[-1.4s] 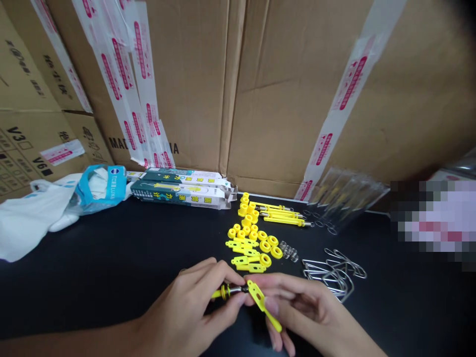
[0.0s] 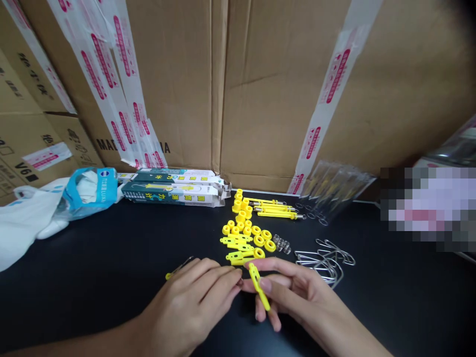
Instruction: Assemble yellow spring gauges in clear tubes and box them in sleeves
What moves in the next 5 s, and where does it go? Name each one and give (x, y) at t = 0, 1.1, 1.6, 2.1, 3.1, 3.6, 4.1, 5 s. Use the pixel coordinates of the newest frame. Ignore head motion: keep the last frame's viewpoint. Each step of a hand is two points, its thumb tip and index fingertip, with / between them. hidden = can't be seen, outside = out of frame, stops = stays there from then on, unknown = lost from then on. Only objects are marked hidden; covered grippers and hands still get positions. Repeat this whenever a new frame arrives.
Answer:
flat yellow slotted tab with threaded stem: (259, 286) (257, 299) (255, 294) (253, 290) (244, 285) hidden hidden (245, 295)
left hand: (234, 286)/(245, 280) (230, 287)/(245, 281) (232, 285)/(244, 278) (227, 279)/(238, 286) (227, 278)/(232, 293) (231, 281)/(231, 293) (229, 284)/(230, 294) (224, 285)/(243, 264)
right hand: (257, 276)/(242, 272) (254, 289)/(240, 284) unknown

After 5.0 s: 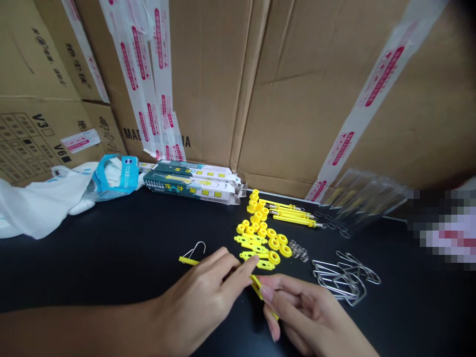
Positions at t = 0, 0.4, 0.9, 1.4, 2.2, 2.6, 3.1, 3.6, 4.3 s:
yellow gauge rod with spring and hook: (191, 262) (182, 266) (173, 281) (201, 286) (245, 293) (242, 296) (235, 291) (238, 278) (245, 248)
flat yellow slotted tab with threaded stem: (262, 295) (264, 299) (273, 308) (271, 325) (271, 305) (272, 298) (271, 307) (291, 274) (306, 254)
left hand: (238, 281)/(260, 264) (252, 281)/(259, 276) (249, 297)/(260, 294) (252, 289)/(251, 302) (254, 294)/(255, 297) (257, 295)/(254, 299) (250, 293)/(251, 294) (252, 291)/(251, 278) (238, 261)/(237, 241)
right hand: (253, 284)/(260, 318) (263, 282)/(259, 278) (268, 289)/(262, 292) outside/(260, 299) (277, 310)/(266, 304) (276, 296)/(288, 335) (254, 337)/(267, 297) (289, 280)/(277, 279) (306, 251)/(297, 248)

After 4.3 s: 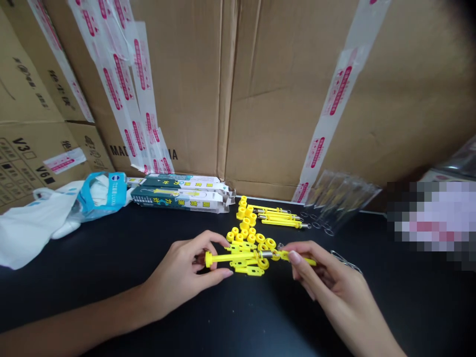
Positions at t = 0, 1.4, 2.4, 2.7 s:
yellow gauge rod with spring and hook: (234, 257) (210, 261) (182, 255) (169, 262)
flat yellow slotted tab with threaded stem: (290, 257) (246, 300) (235, 280) (237, 284)
left hand: (228, 271)/(226, 250) (241, 302)/(246, 294) (228, 282)/(230, 286) (231, 286)/(234, 288)
right hand: (289, 254)/(283, 252) (255, 302)/(245, 300) (297, 257)/(293, 250) (269, 282)/(260, 280)

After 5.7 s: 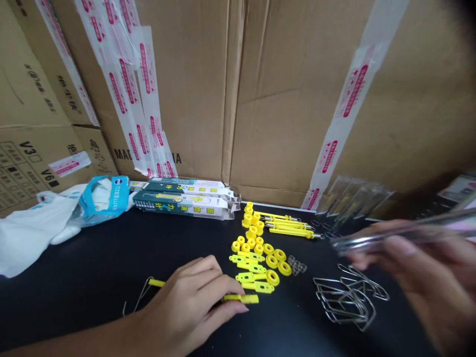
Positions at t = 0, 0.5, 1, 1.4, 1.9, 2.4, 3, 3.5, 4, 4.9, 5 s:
yellow gauge rod with spring and hook: (160, 284) (163, 283) (166, 284) (160, 294) (165, 292) (223, 294) (225, 297) (235, 298) (256, 276) (273, 293) (272, 293)
flat yellow slotted tab with threaded stem: (240, 298) (242, 300) (243, 300) (243, 294) (251, 294) (259, 289) (271, 287) (275, 290) (324, 264) (351, 275) (345, 269)
clear plastic tube: hidden (301, 277) (300, 285) (298, 286) (301, 280) (314, 271) (299, 280) (295, 285) (340, 261) (301, 287) (297, 285)
left hand: (241, 305)/(241, 304) (238, 308)/(237, 308) (238, 313)/(225, 294) (249, 313)/(223, 292) (246, 335)/(237, 294) (226, 299)/(240, 286) (243, 317)/(243, 280) (247, 329)/(250, 288) (237, 306)/(237, 273) (238, 315)/(230, 311) (237, 312)/(229, 311)

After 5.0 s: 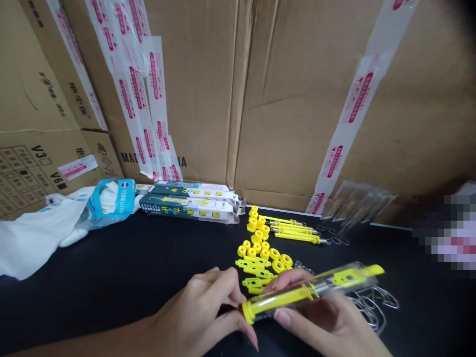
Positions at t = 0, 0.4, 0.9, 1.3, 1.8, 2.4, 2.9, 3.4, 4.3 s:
yellow gauge rod with spring and hook: (281, 299) (284, 299) (274, 296) (273, 298) (257, 274) (251, 287) (239, 275) (240, 275) (233, 297)
flat yellow slotted tab with threaded stem: (356, 276) (371, 294) (357, 292) (363, 298) (323, 276) (321, 300) (309, 318) (303, 293) (292, 317)
clear plastic tube: (308, 292) (318, 298) (306, 294) (307, 298) (281, 275) (276, 292) (267, 292) (265, 284) (255, 304)
left hand: (245, 318)/(237, 317) (248, 307)/(250, 323) (224, 287)/(232, 324) (220, 296)/(229, 323) (224, 280)/(231, 280) (193, 297)/(217, 301) (222, 272)/(227, 252) (217, 273)/(229, 267) (243, 310)/(228, 301)
right hand: (273, 304)/(275, 293) (271, 310)/(276, 295) (278, 299)/(275, 288) (271, 292)/(273, 297) (308, 278)/(303, 256) (299, 306)/(291, 294) (279, 312)/(277, 293) (287, 302)/(286, 277) unknown

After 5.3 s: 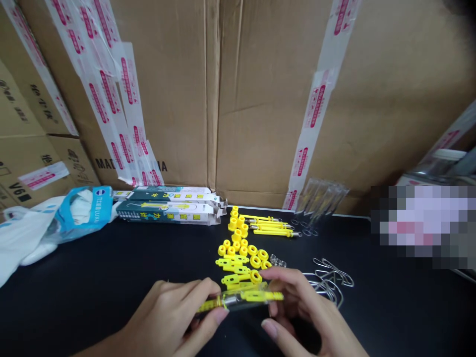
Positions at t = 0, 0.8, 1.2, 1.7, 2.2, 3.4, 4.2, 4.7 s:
yellow gauge rod with spring and hook: (208, 305) (206, 310) (208, 316) (198, 292) (197, 292) (194, 295) (193, 294) (187, 293)
flat yellow slotted tab with threaded stem: (260, 296) (259, 299) (264, 313) (248, 285) (245, 283) (249, 292) (246, 293) (244, 291)
clear plastic tube: (229, 301) (228, 304) (230, 315) (217, 290) (216, 289) (217, 294) stops
yellow flanged end cap: hidden (244, 230) (248, 228) (282, 289) (277, 291) (269, 284) (262, 292) (261, 289)
left hand: (220, 308)/(218, 312) (229, 317)/(222, 309) (233, 326)/(223, 313) (217, 296)/(214, 286) (215, 297)/(214, 287) (214, 299)/(217, 287) (212, 296)/(217, 289) (207, 293)/(211, 291)
right hand: (268, 320)/(260, 279) (255, 237)/(255, 230) (247, 227)/(253, 229) (273, 295)/(279, 289) (267, 294)/(274, 287) (270, 289)/(263, 269) (261, 300)/(260, 286) (264, 296)/(259, 278)

